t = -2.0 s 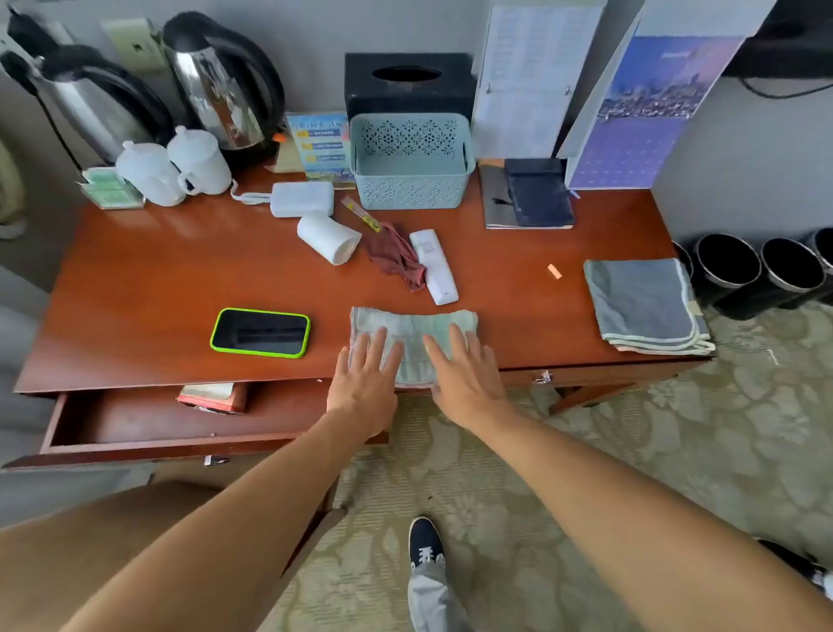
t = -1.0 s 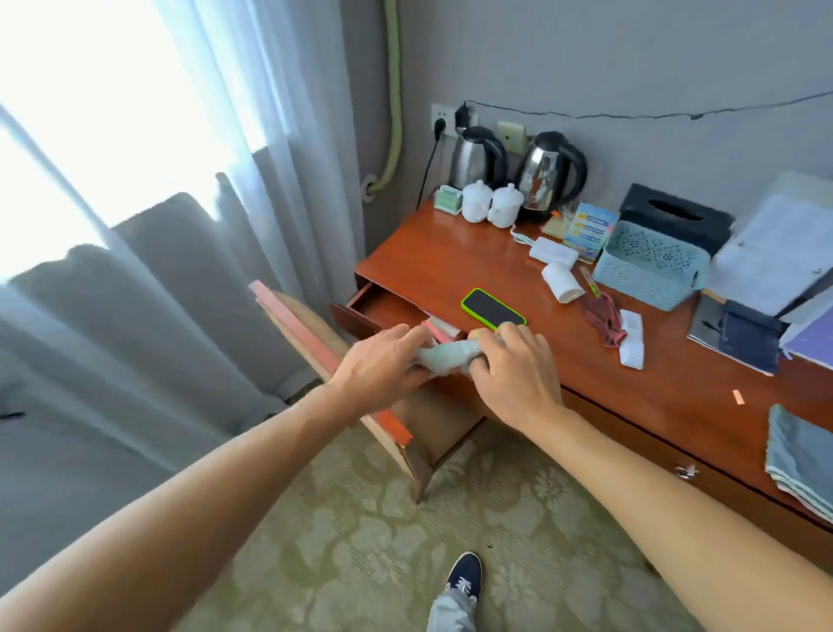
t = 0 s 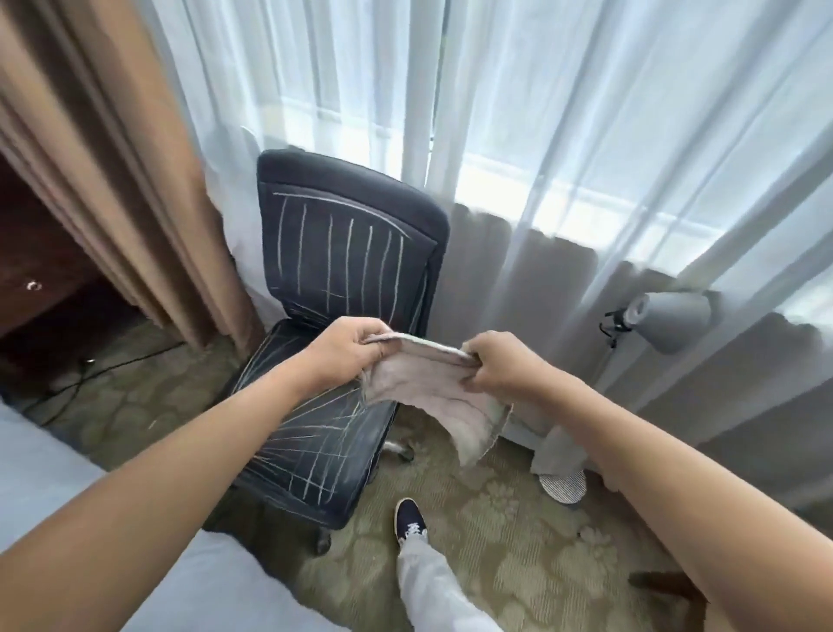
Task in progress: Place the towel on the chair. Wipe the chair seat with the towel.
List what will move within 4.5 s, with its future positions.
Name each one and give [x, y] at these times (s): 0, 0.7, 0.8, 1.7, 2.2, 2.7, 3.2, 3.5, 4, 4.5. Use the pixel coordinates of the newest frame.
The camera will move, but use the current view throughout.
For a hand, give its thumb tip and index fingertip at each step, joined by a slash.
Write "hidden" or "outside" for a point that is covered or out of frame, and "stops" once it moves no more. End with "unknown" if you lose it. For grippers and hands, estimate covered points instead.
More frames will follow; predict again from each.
small pale towel: [432, 384] [341, 321] [337, 323] [276, 368] [254, 458] [243, 503] [344, 475] [341, 481] [297, 470] [258, 479]
black office chair with chalk marks: [325, 326] [325, 326] [325, 326] [325, 326] [325, 326] [325, 326] [330, 379] stops
left hand: [400, 343]/[396, 354] [291, 318]/[290, 318] [284, 323]/[282, 311] [259, 354]/[247, 361] [240, 424]/[237, 428] [240, 469]/[251, 482] [215, 432]/[214, 406] [213, 441]/[215, 409] stops
right hand: [469, 386]/[475, 379] [374, 308]/[365, 291] [373, 313]/[370, 286] [315, 370]/[316, 376] [298, 456]/[298, 453] [258, 494]/[264, 481] [335, 479]/[356, 476] [334, 493]/[348, 478] [292, 486]/[306, 466] [259, 501]/[266, 479]

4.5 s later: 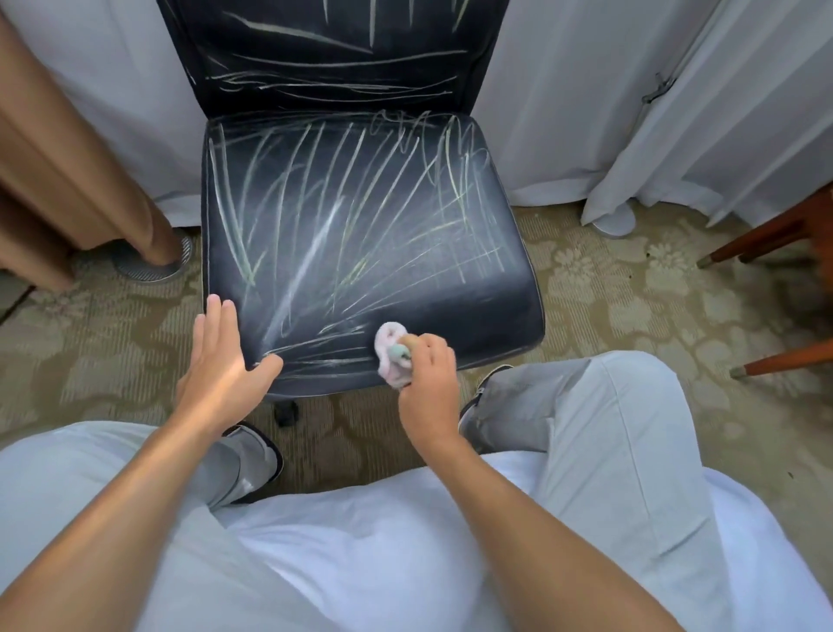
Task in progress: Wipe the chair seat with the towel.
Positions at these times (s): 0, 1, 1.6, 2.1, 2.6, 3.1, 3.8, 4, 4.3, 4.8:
small pale towel: [392, 353] [532, 328] [406, 368] [363, 370] [281, 434] [258, 424] [392, 335] [284, 397] [365, 342] [297, 368]
left hand: [271, 356]/[227, 302] [306, 384]/[257, 310] [271, 391]/[232, 321] [220, 412]/[249, 332] [239, 426]/[262, 342] [237, 414]/[267, 345] [300, 405]/[271, 339] [284, 411]/[269, 342] [298, 402]/[270, 344] [247, 394]/[267, 343]
right hand: [415, 381]/[405, 345] [525, 348]/[535, 330] [414, 379]/[430, 347] [368, 384]/[378, 353] [288, 438]/[294, 428] [252, 448]/[258, 428] [390, 359]/[405, 333] [296, 411]/[298, 379] [374, 359]/[382, 324] [323, 397]/[313, 361]

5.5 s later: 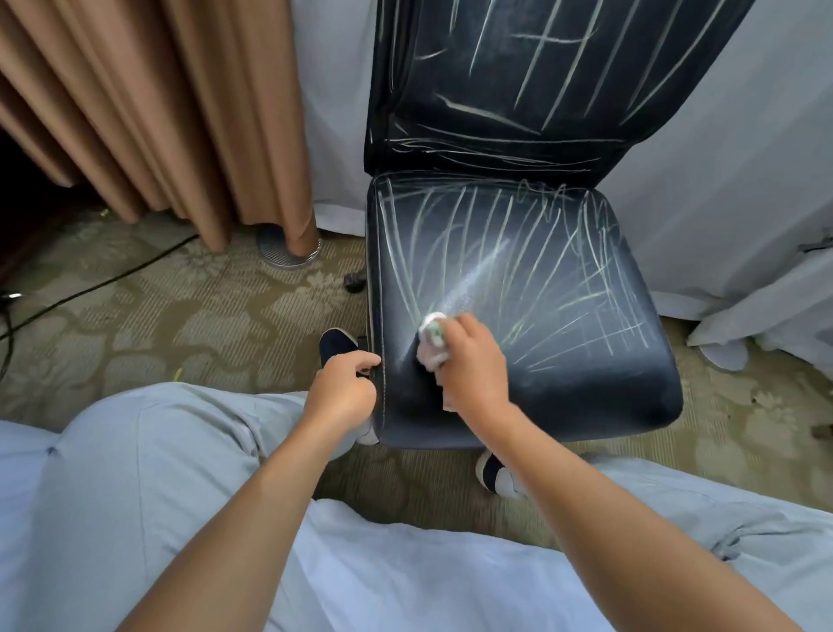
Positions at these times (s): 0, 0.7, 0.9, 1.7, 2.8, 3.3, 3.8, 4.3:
small pale towel: [433, 343] [421, 369] [426, 312] [486, 359] [632, 383] [633, 370] [574, 382] [588, 347]
black office chair with chalk marks: [501, 235] [494, 226] [494, 227] [507, 238] [512, 243] [527, 239] [529, 241] [519, 236]
left hand: [354, 389]/[376, 357] [414, 398]/[389, 340] [428, 393]/[393, 332] [422, 420]/[437, 357] [481, 434]/[490, 370] [515, 432]/[514, 365] [494, 429]/[496, 362] [447, 429]/[490, 364]
right hand: [445, 364]/[436, 339] [431, 369]/[411, 349] [439, 323]/[430, 307] [493, 381]/[492, 359] [643, 391]/[641, 377] [643, 385]/[636, 373] [587, 397]/[579, 369] [599, 363]/[598, 344]

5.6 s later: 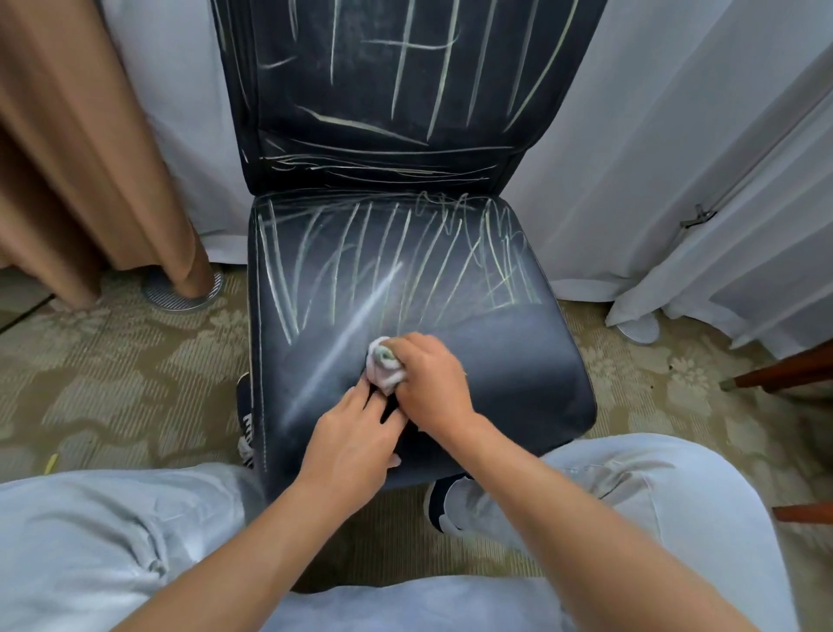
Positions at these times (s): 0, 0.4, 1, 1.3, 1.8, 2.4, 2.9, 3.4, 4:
small pale towel: [383, 365] [401, 384] [427, 457] [368, 475] [299, 484] [331, 412] [361, 449] [434, 396] [465, 393]
black office chair with chalk marks: [393, 254] [394, 264] [410, 341] [409, 341] [392, 330] [383, 332] [384, 332] stops
left hand: [379, 494]/[386, 427] [398, 471]/[401, 404] [403, 594]/[421, 509] [347, 613]/[374, 538] [271, 603]/[300, 509] [288, 615]/[310, 506] [357, 526]/[335, 472] [362, 507]/[363, 443] [400, 499]/[391, 436]
right hand: [404, 376]/[387, 365] [418, 398]/[407, 378] [444, 468]/[430, 447] [387, 489]/[376, 470] [319, 489]/[301, 469] [352, 424]/[333, 411] [382, 460]/[358, 430] [431, 425]/[440, 391] [457, 405]/[469, 385]

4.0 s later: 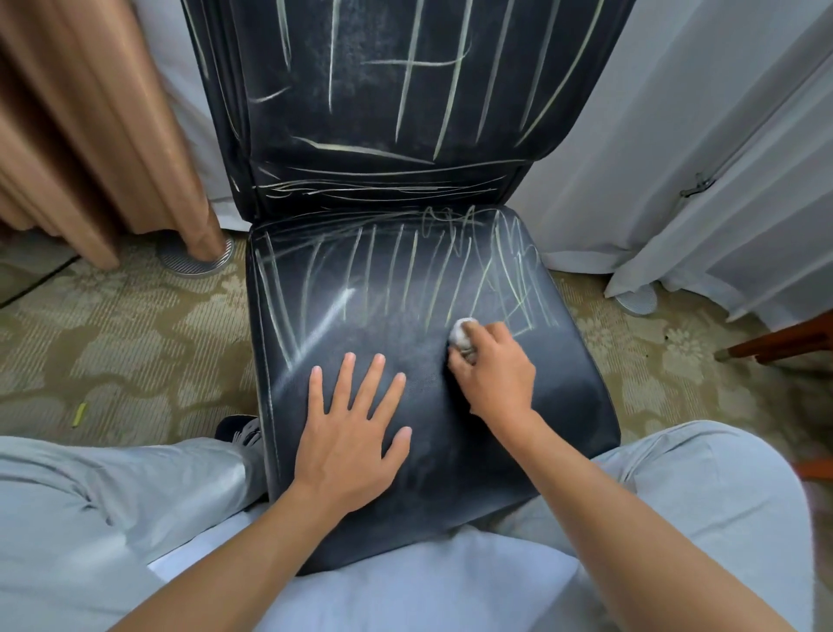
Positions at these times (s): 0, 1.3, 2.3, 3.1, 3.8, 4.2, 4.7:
small pale towel: [462, 337] [506, 339] [542, 287] [517, 288] [427, 331] [411, 341] [428, 309]
left hand: [402, 426]/[393, 374] [465, 418]/[458, 366] [462, 420]/[459, 365] [463, 420]/[458, 367] [391, 433]/[382, 383] [391, 433]/[383, 386] [363, 445]/[364, 370]
right hand: [455, 348]/[465, 331] [507, 356]/[503, 336] [538, 297]/[538, 285] [514, 298]/[513, 287] [435, 349]/[430, 337] [420, 358]/[412, 345] [429, 324]/[428, 314]

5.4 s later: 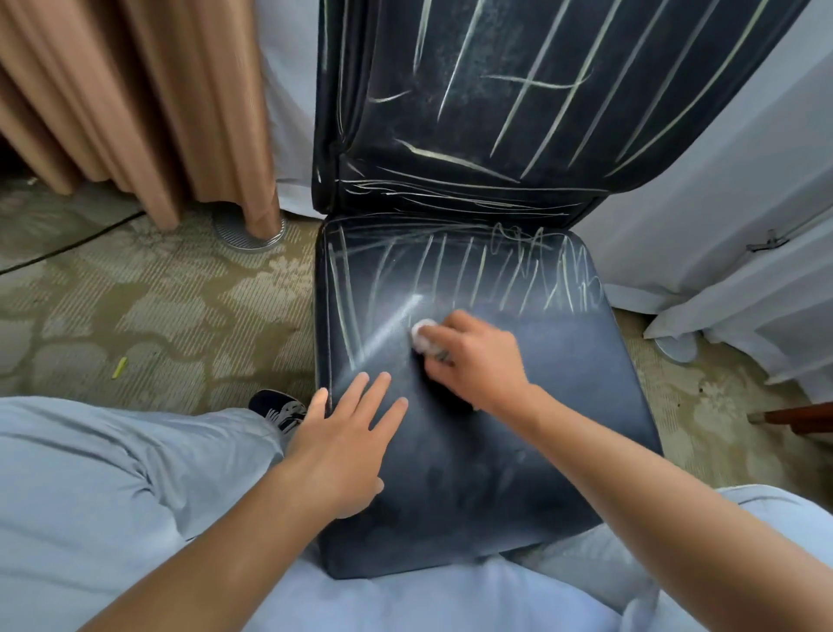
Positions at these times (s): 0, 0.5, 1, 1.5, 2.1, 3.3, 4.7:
small pale towel: [424, 337] [449, 304] [370, 337] [332, 370] [342, 282] [324, 231] [351, 279]
black office chair with chalk marks: [463, 284] [460, 276] [458, 281] [458, 281] [455, 257] [461, 232] [461, 247]
left hand: [385, 469]/[404, 388] [382, 470]/[390, 393] [369, 476]/[376, 406] [355, 481]/[370, 409] [402, 439]/[389, 368] [409, 433]/[388, 339] [411, 436]/[396, 352]
right hand: [432, 358]/[424, 340] [449, 321]/[450, 313] [376, 355]/[368, 342] [358, 378]/[345, 379] [347, 296]/[336, 284] [329, 246]/[322, 240] [356, 296]/[348, 289]

